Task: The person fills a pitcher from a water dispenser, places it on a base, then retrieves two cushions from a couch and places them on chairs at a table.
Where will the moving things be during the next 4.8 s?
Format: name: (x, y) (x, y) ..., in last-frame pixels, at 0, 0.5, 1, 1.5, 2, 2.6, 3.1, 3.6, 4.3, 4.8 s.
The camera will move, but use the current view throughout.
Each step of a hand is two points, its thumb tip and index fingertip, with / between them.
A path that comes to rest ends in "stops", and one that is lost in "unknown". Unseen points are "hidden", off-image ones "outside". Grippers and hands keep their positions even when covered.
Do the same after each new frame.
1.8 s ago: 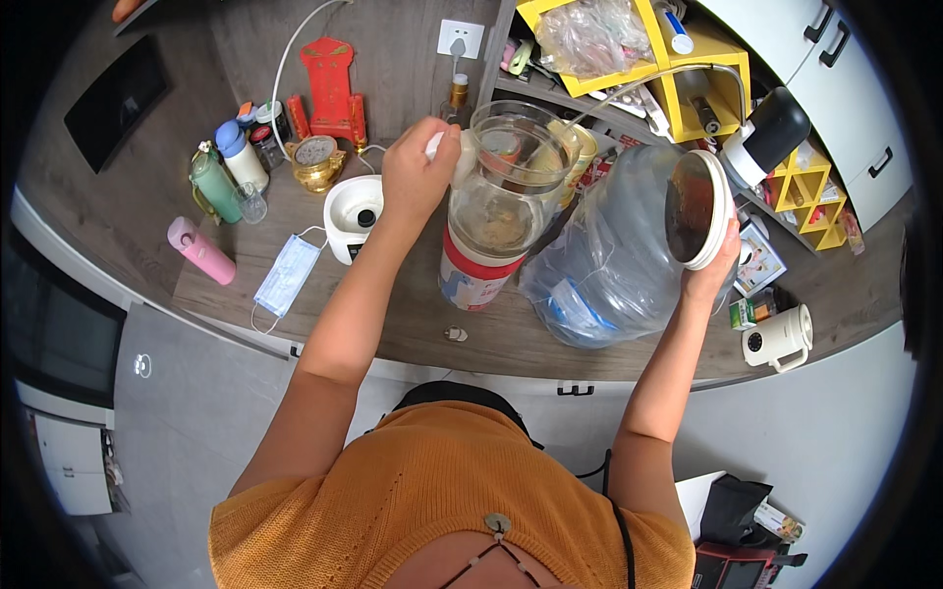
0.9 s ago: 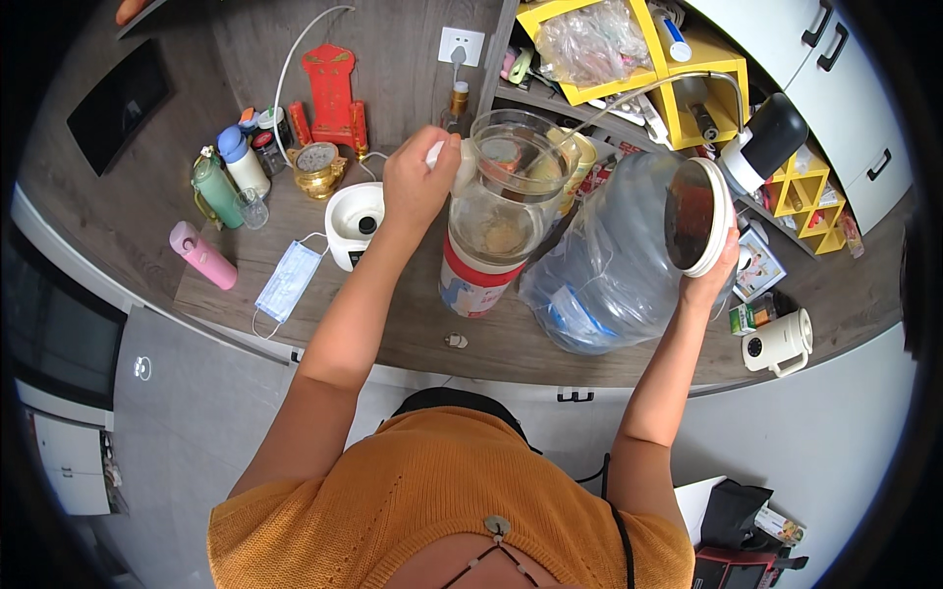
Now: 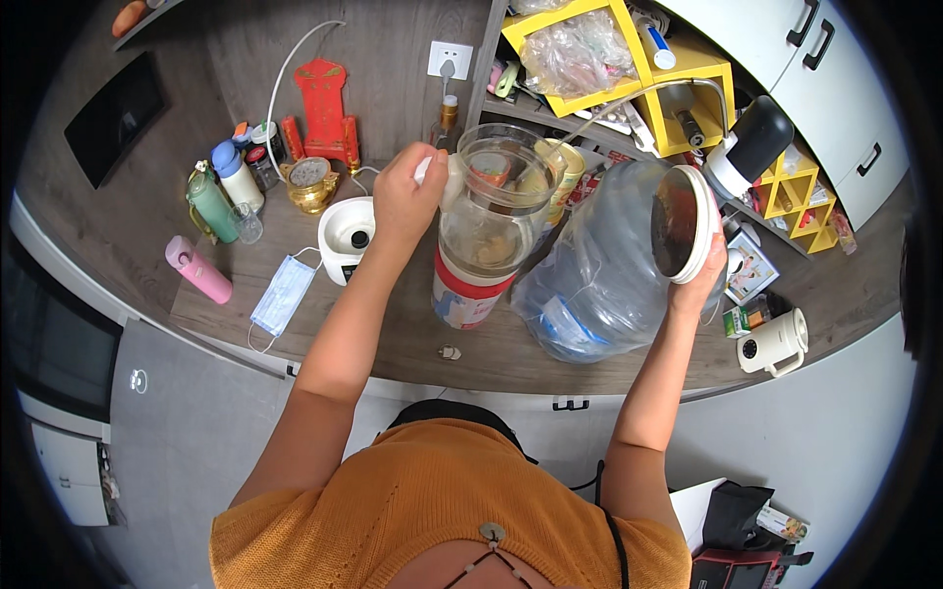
round white pitcher lid: (682, 224) (677, 225) (673, 223) (671, 225) (668, 224) (654, 236) (624, 254) (618, 262) stops
left hand: (442, 156)/(433, 161) (435, 159)/(430, 162) (431, 161)/(425, 162) (443, 160)/(435, 164) (442, 160)/(432, 162) (440, 158)/(432, 161) (431, 158)/(426, 159) (431, 174)/(430, 151) (439, 186)/(439, 161) (443, 189)/(441, 163)
right hand: (725, 234)/(703, 191) (718, 235)/(693, 188) (713, 233)/(689, 181) (712, 233)/(686, 184) (709, 236)/(681, 184) (681, 239)/(664, 187) (632, 266)/(633, 207) (621, 275)/(626, 214) (622, 283)/(623, 220) (621, 287)/(623, 226)

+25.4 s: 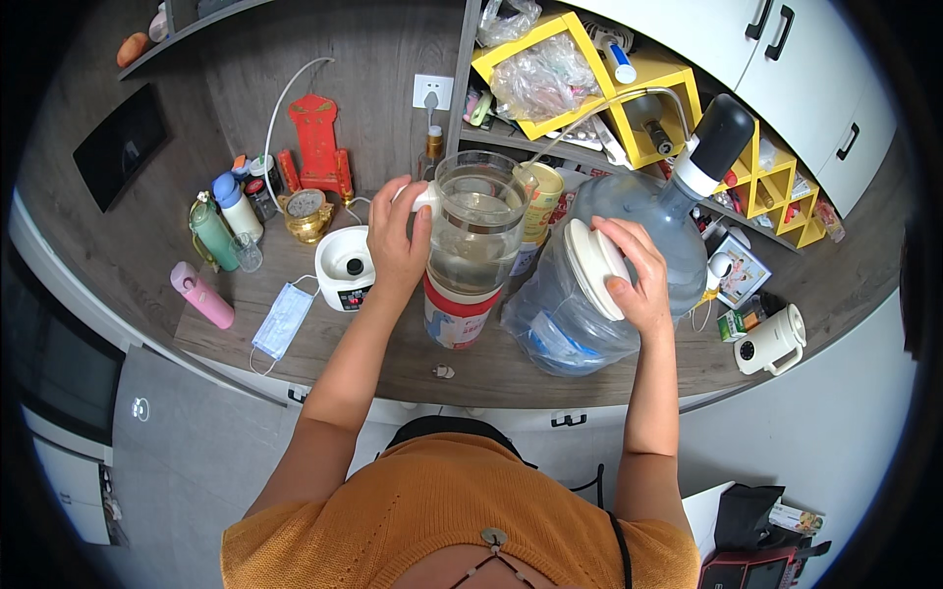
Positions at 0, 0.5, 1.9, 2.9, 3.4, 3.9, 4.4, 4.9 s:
round white pitcher lid: (597, 268) (596, 268) (625, 259) (623, 262) (622, 263) (627, 261) (632, 259) (701, 242)
right hand: (601, 281)/(600, 223) (601, 280)/(599, 223) (658, 270)/(631, 213) unknown

